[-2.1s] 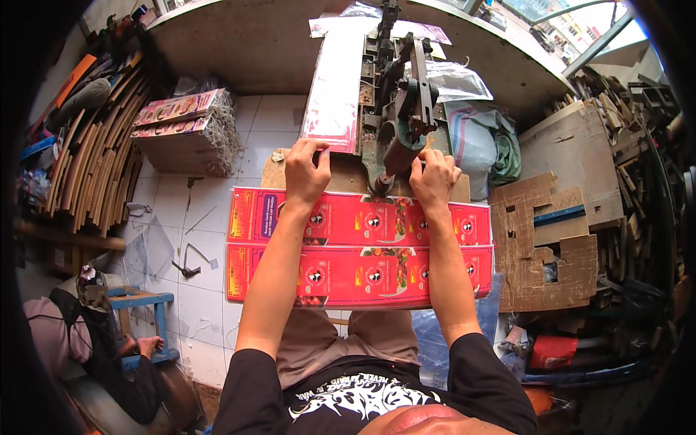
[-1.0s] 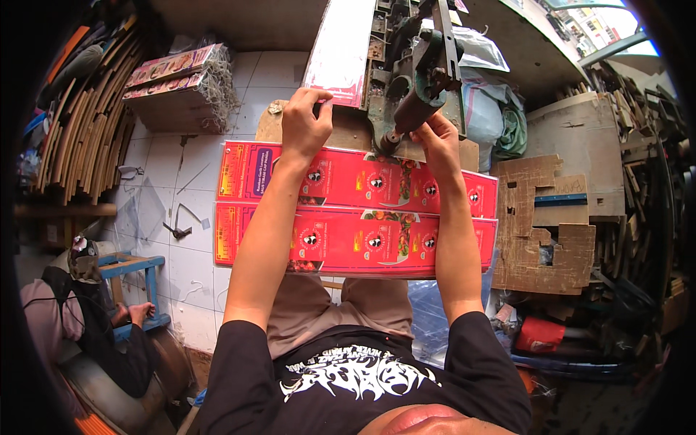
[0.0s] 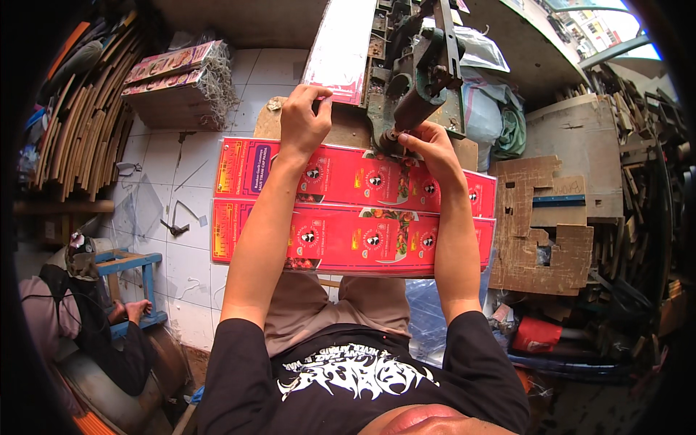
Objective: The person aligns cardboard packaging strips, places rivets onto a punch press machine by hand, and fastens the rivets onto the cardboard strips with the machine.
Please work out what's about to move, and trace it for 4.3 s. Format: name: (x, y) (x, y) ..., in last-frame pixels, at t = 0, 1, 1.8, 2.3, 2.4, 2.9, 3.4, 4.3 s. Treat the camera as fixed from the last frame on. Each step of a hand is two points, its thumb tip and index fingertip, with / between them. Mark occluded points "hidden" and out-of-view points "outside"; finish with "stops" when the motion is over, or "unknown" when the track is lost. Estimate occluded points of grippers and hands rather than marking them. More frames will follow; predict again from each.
right hand: (400, 136)/(395, 130) (400, 138)/(394, 129) (398, 137)/(395, 127) (398, 136)/(396, 128) (398, 136)/(395, 127) (397, 134)/(395, 123) (411, 127)/(410, 117) (439, 131)/(441, 118)

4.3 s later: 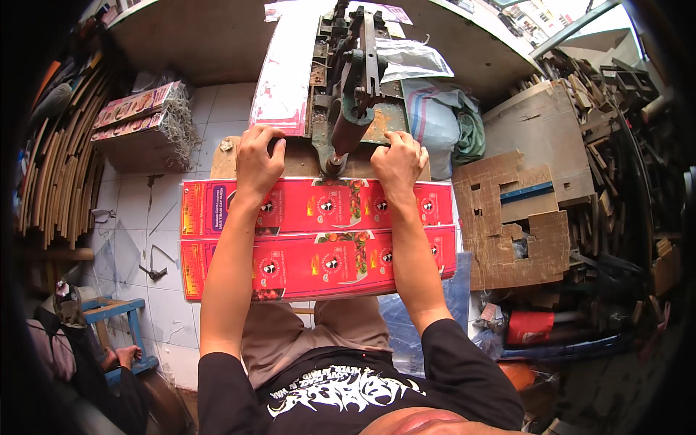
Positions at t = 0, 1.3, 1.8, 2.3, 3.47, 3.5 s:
right hand: (386, 147)/(388, 134) (399, 146)/(395, 121) (400, 146)/(396, 122) (396, 145)/(392, 120) (391, 133)/(405, 120) (391, 132)/(404, 120)

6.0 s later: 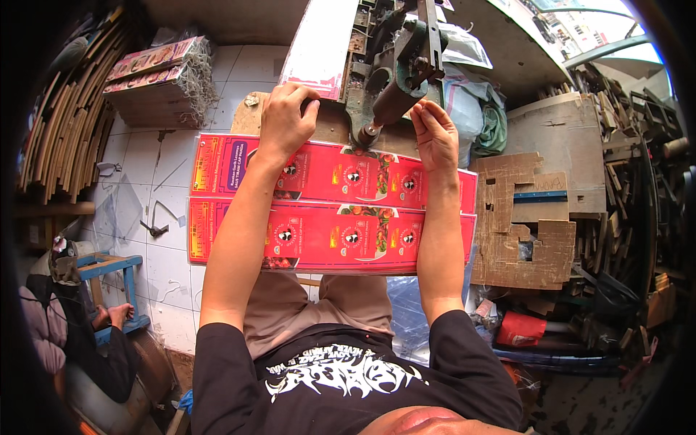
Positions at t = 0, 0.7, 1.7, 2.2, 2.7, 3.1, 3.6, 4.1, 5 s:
small thin metal pin: (415, 108) (411, 118) hidden hidden hidden hidden hidden (410, 121) hidden
right hand: (427, 111)/(428, 103) (419, 119)/(416, 114) (407, 135)/(407, 133) (411, 139)/(408, 134) (408, 135)/(410, 134) (412, 133)/(412, 132) (406, 139)/(407, 132) (419, 119)/(419, 118) (429, 116)/(425, 108)

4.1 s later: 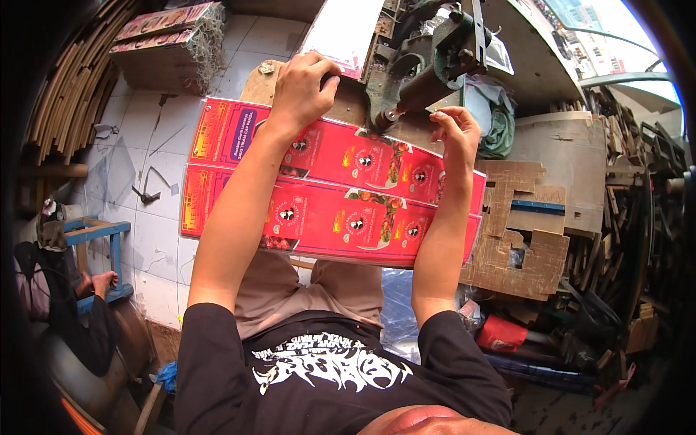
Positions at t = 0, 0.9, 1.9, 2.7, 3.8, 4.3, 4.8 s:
small thin metal pin: (428, 112) hidden (427, 111) hidden (414, 118) (409, 114) (397, 116)
right hand: (438, 112)/(438, 110) (449, 110)/(445, 102) (434, 119)/(434, 113) (419, 129)/(417, 122) (419, 118)/(420, 114) (421, 108)/(417, 103) (408, 114)/(403, 107)

